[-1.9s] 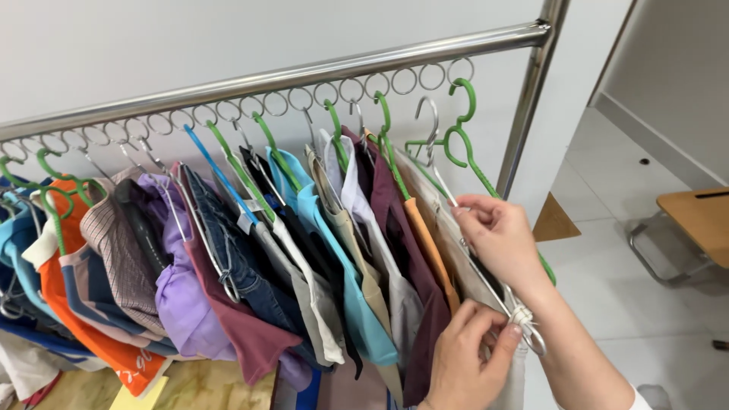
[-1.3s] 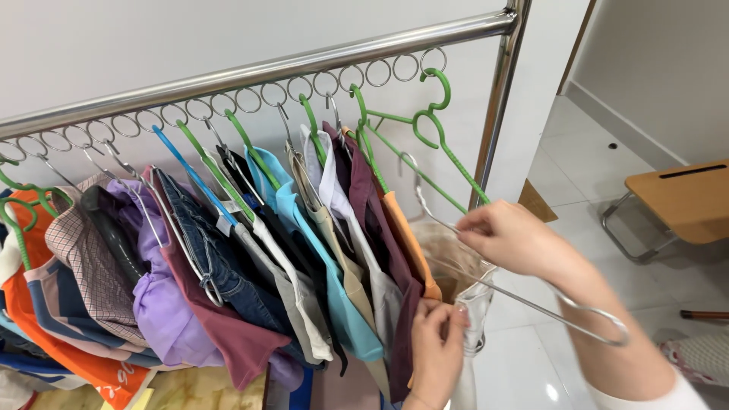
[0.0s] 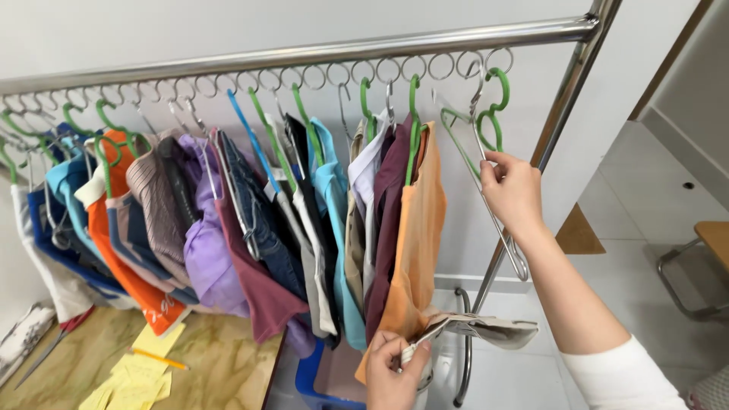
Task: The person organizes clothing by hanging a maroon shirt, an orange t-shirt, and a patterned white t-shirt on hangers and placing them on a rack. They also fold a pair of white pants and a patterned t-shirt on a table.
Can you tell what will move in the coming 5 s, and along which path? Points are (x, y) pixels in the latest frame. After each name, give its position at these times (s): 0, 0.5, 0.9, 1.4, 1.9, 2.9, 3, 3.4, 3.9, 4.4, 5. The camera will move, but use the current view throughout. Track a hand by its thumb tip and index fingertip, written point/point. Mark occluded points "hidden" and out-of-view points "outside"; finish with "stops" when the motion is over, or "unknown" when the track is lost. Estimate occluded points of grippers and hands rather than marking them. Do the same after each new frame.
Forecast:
white denim pants: (465, 333) outside outside outside outside outside outside outside outside outside outside
silver metal hanger: (490, 188) (464, 186) (464, 186) hidden hidden hidden hidden hidden hidden hidden hidden
left hand: (427, 344)/(406, 368) outside outside unknown
right hand: (487, 164)/(482, 159) outside/(452, 389) outside outside outside outside outside outside outside outside outside

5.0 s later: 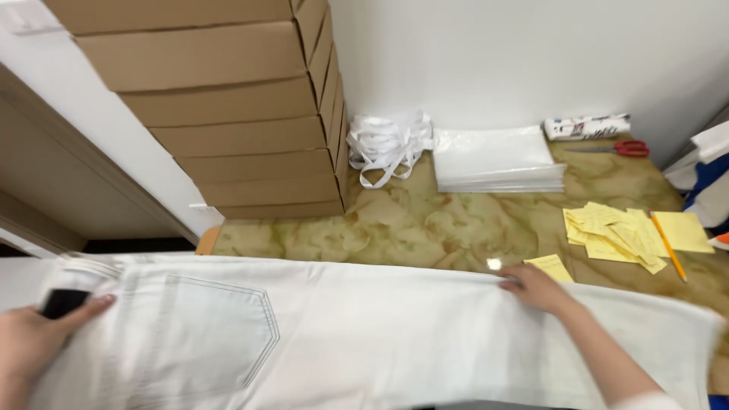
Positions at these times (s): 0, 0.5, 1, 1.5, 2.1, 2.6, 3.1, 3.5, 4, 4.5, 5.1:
white denim pants: (364, 336) (391, 302) (383, 300) (365, 298) (354, 295) (360, 301) (354, 299) (365, 301) (374, 293) (413, 300) (476, 285)
left hand: (110, 300)/(65, 340) (190, 285)/(156, 311) (205, 293)/(189, 307) (238, 302)/(233, 299) (221, 283)/(223, 292) (248, 310)/(240, 301) (270, 309)/(263, 299) (274, 314)/(256, 321) (324, 342)/(300, 312) (314, 318)/(317, 331) (426, 319)/(430, 312)
right hand: (500, 284)/(497, 273) (490, 255)/(488, 236) (561, 323)/(601, 315) (284, 299)/(294, 290) (256, 300)/(273, 306) (256, 272)/(262, 272) (255, 271)/(264, 275) (273, 279)/(301, 272) (278, 250)/(294, 279) (342, 285)/(363, 287) (410, 283)/(424, 276)

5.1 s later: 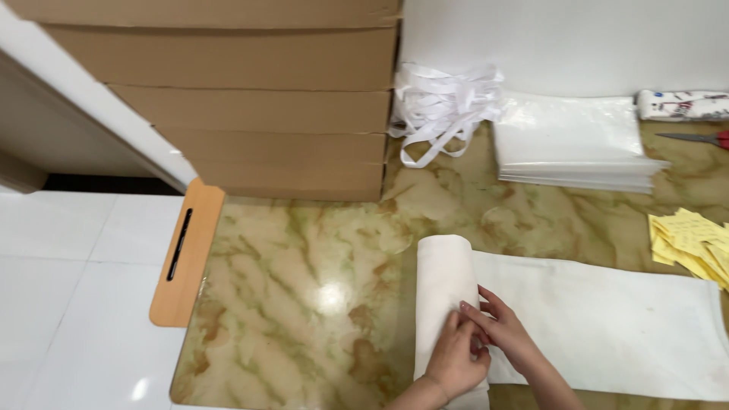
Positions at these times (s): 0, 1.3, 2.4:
white denim pants: (547, 319) (618, 322) (625, 323)
left hand: (479, 349)/(484, 342) outside/(624, 365) outside/(688, 372)
right hand: (463, 305)/(471, 288) (605, 348)/(604, 332) (630, 341)/(616, 325)

